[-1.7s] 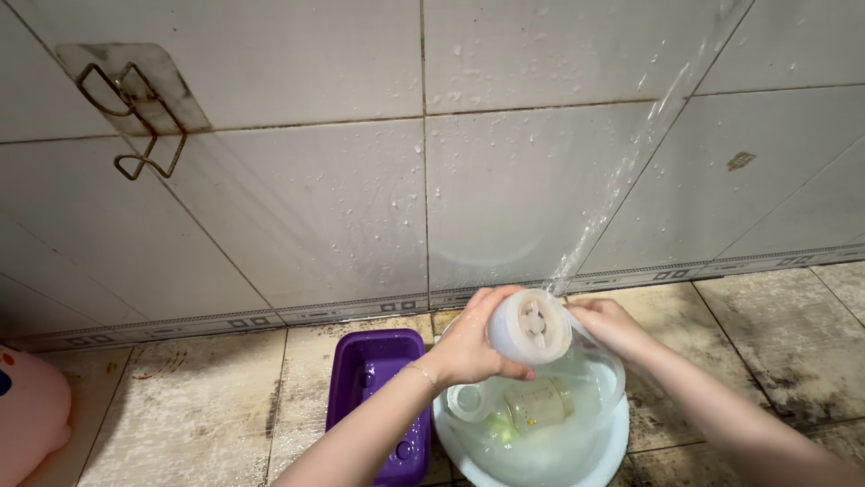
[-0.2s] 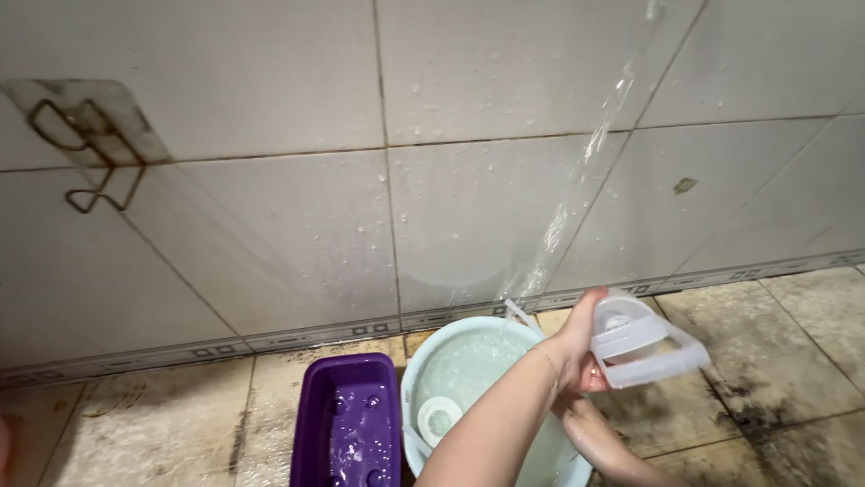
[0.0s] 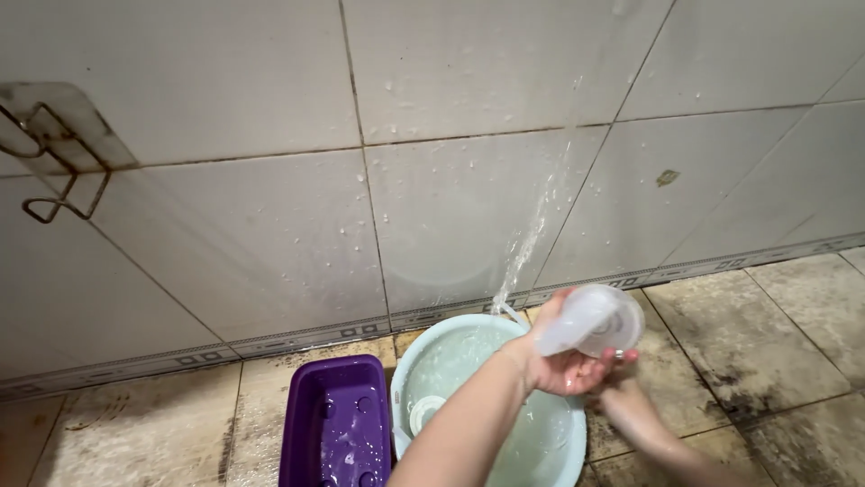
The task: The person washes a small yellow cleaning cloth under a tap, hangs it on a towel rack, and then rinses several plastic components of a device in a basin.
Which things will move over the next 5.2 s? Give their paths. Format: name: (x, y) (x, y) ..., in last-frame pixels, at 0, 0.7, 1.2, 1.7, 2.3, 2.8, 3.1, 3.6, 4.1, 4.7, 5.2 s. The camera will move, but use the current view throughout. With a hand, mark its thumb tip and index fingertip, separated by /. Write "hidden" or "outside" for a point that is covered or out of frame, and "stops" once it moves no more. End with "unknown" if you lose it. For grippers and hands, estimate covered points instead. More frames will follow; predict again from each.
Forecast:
translucent plastic plunger assembly with cylindrical cap: (592, 323) (529, 348) (513, 345) (458, 354) (492, 374) (499, 368) (504, 365) (497, 379) (486, 378) (478, 395) (484, 397)
left hand: (581, 293)/(626, 346) (486, 302)/(531, 326) (467, 338)/(504, 360) (465, 452)/(467, 471) (442, 425)/(443, 438) (435, 402)/(438, 416) (475, 358)/(480, 369) (504, 380)/(491, 379) (499, 368)/(491, 390) (422, 343)/(431, 355) (413, 338)/(426, 349)
right hand: (583, 380)/(580, 366) (594, 322)/(540, 335) (543, 304)/(518, 329) (427, 347)/(456, 359) (496, 335)/(487, 355) (511, 331)/(519, 349) (508, 338)/(516, 358) (513, 359)/(525, 381) (494, 357)/(511, 385) (489, 347)/(474, 380) (496, 349)/(487, 381)

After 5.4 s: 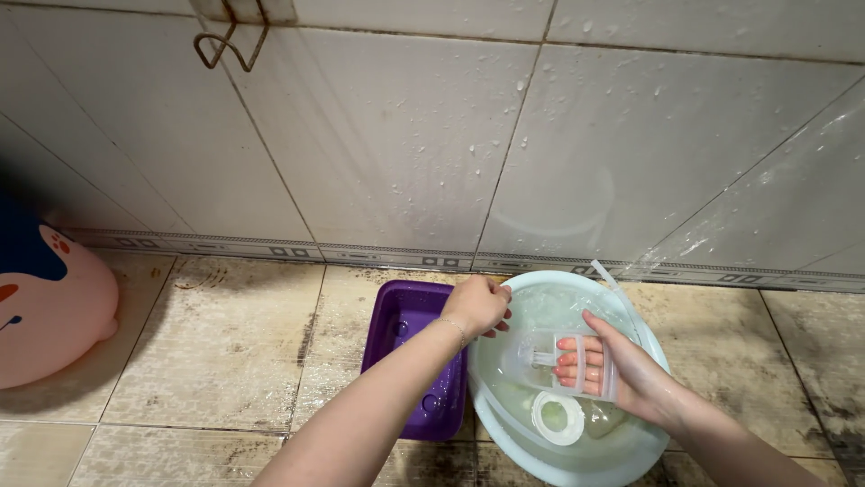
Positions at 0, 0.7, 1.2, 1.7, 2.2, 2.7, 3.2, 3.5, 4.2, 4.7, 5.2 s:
translucent plastic plunger assembly with cylindrical cap: (556, 363) (557, 365) (558, 361) (570, 358) (567, 361) (564, 360) (562, 364) (559, 366) (559, 366) (570, 357) (577, 315)
left hand: (508, 288)/(511, 304) (518, 304)/(515, 318) (520, 388)/(522, 331) (523, 364)/(536, 336) (525, 393)/(538, 328) (509, 387)/(532, 325) (504, 366)/(531, 327) (499, 369)/(533, 326) (501, 369)/(534, 326) (528, 391)/(535, 318) (573, 288)/(527, 257)
right hand: (584, 311)/(561, 348) (585, 318)/(559, 353) (597, 320)/(564, 349) (599, 325)/(590, 347) (602, 323)/(579, 354) (599, 328)/(573, 351) (600, 331)/(574, 353) (597, 341)/(585, 353) (599, 344)/(596, 357) (608, 338)/(598, 343) (662, 314)/(601, 337)

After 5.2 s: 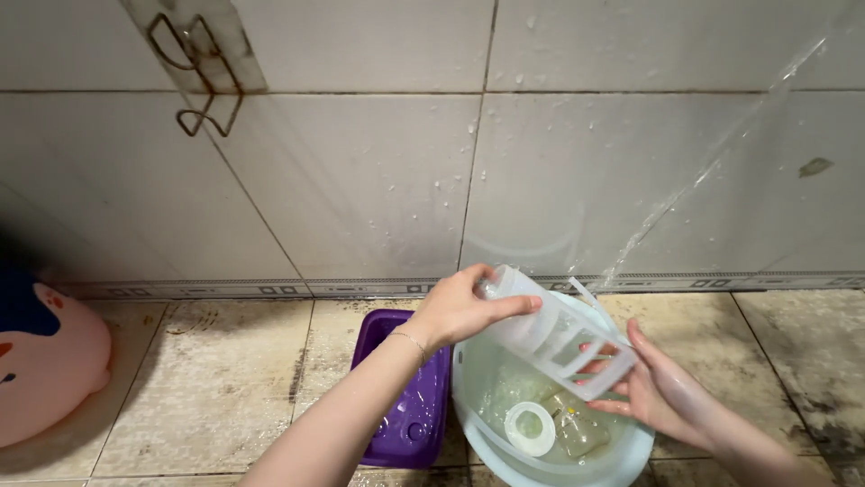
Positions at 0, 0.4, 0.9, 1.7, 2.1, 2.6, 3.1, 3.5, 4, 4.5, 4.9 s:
translucent plastic plunger assembly with cylindrical cap: (551, 331) (534, 332) (541, 338) (546, 345) (598, 355) (631, 353) (636, 347) (735, 317) (690, 323) (739, 351) (787, 371)
left hand: (536, 306)/(499, 279) (567, 313)/(489, 287) (536, 268)/(509, 305) (513, 309)/(505, 320) (530, 350)/(543, 344) (572, 385)/(589, 366) (593, 342)/(596, 376) (607, 330)/(615, 360) (615, 347)/(610, 363) (656, 363)/(666, 347) (668, 377)/(699, 371)
right hand: (633, 324)/(580, 351) (545, 361)/(553, 363) (552, 377)/(534, 363) (590, 377)/(578, 368) (657, 335)/(666, 286) (660, 321)/(691, 256) (669, 357)/(673, 346) (667, 350)/(642, 359) (660, 349)/(626, 375) (668, 387)/(657, 409) (666, 392)/(666, 421)

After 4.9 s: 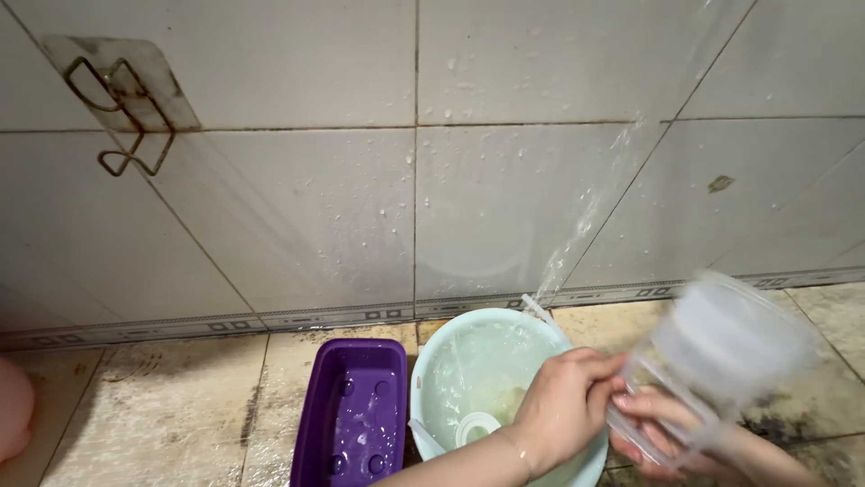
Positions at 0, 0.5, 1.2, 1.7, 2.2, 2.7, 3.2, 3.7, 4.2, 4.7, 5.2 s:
translucent plastic plunger assembly with cylindrical cap: (710, 365) (699, 371) (682, 364) (674, 361) (680, 360) (668, 376) (674, 373) (663, 352) (685, 360) (651, 377) (659, 373)
left hand: (608, 381)/(634, 372) (603, 382)/(623, 368) (602, 386)/(621, 389) (576, 380)/(616, 361) (591, 379)/(617, 377) (563, 381)/(599, 364) (563, 385)/(606, 359) (570, 368)/(601, 351) (577, 374)/(605, 354) (570, 395)/(585, 394) (575, 406)/(605, 388)
right hand: (613, 395)/(616, 424) (598, 405)/(621, 450) (628, 360)/(604, 439) (591, 371)/(593, 430) (621, 348)/(591, 425) (597, 384)/(580, 412) (570, 388)/(594, 443) (592, 362)/(589, 411) (638, 362)/(572, 398) (592, 377)/(572, 421) (576, 394)/(589, 435)

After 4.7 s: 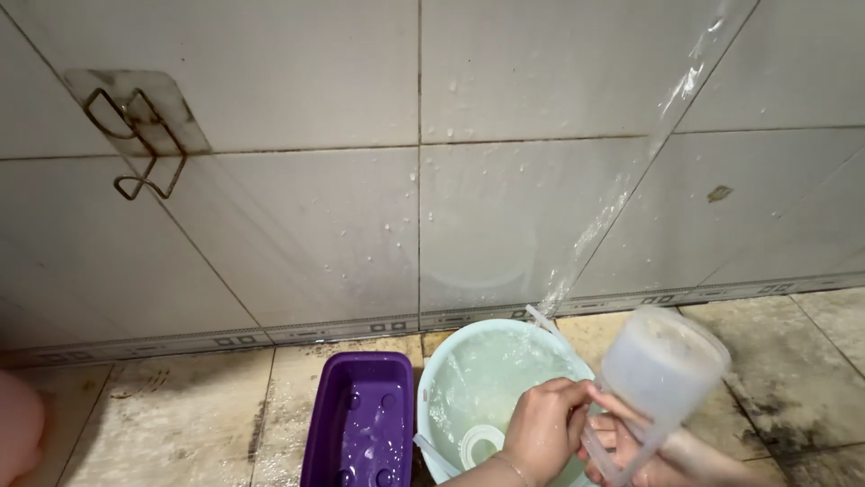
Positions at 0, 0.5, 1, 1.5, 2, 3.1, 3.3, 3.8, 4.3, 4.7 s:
translucent plastic plunger assembly with cylindrical cap: (655, 386) (663, 381) (656, 368) (684, 381) (676, 303) (742, 343) (726, 345) (717, 379) (724, 414) (722, 433)
left hand: (576, 405)/(590, 403) (581, 416)/(609, 398) (585, 391)/(600, 383) (587, 398)/(607, 382) (607, 331)/(617, 310) (626, 358)/(662, 347) (641, 348)/(679, 332) (622, 358)/(669, 348) (626, 363)/(683, 348) (620, 382)/(653, 366)
right hand: (596, 386)/(578, 432) (581, 404)/(595, 445) (606, 395)/(597, 425) (638, 393)/(596, 411) (621, 333)/(613, 340) (628, 375)/(627, 384) (644, 372)/(629, 374) (650, 370)/(634, 367) (656, 386)/(638, 371) (650, 403)/(643, 392)

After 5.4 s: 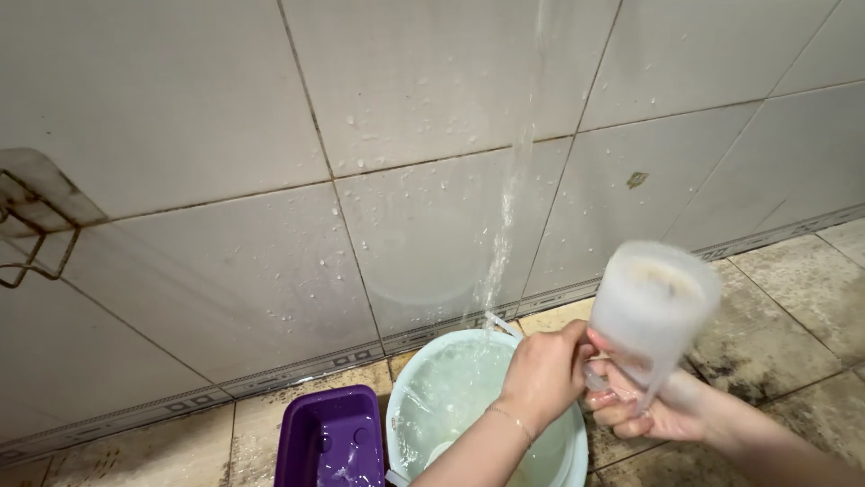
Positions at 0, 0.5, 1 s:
left hand: (579, 353)/(581, 350) (569, 350)/(581, 340) (584, 380)/(597, 331)
right hand: (599, 368)/(595, 388) (578, 348)/(587, 375) (607, 359)/(585, 359)

